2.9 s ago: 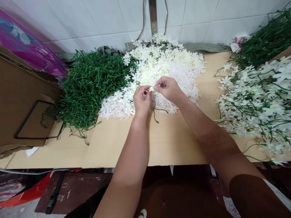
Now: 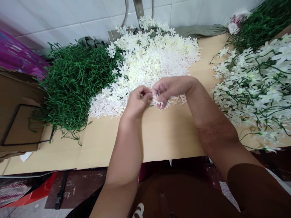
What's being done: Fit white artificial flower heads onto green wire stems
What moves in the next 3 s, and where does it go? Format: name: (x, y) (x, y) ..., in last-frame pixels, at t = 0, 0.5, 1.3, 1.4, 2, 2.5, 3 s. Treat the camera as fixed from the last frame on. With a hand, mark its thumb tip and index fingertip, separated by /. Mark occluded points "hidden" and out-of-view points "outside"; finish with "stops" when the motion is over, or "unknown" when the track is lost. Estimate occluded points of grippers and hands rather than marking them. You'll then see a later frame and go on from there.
green wire stem: (148, 99) (142, 95) (145, 94) (145, 94) (145, 97) stops
white artificial flower head: (157, 101) (158, 90) (148, 86) (149, 85) (146, 87) stops
left hand: (151, 94)/(150, 95) (144, 83)/(141, 83) (147, 80)/(144, 87) (147, 80)/(144, 87) (147, 82)/(143, 90) stops
right hand: (153, 107)/(155, 101) (155, 95)/(157, 91) (146, 85)/(152, 83) (147, 84)/(152, 83) (142, 88)/(149, 83) stops

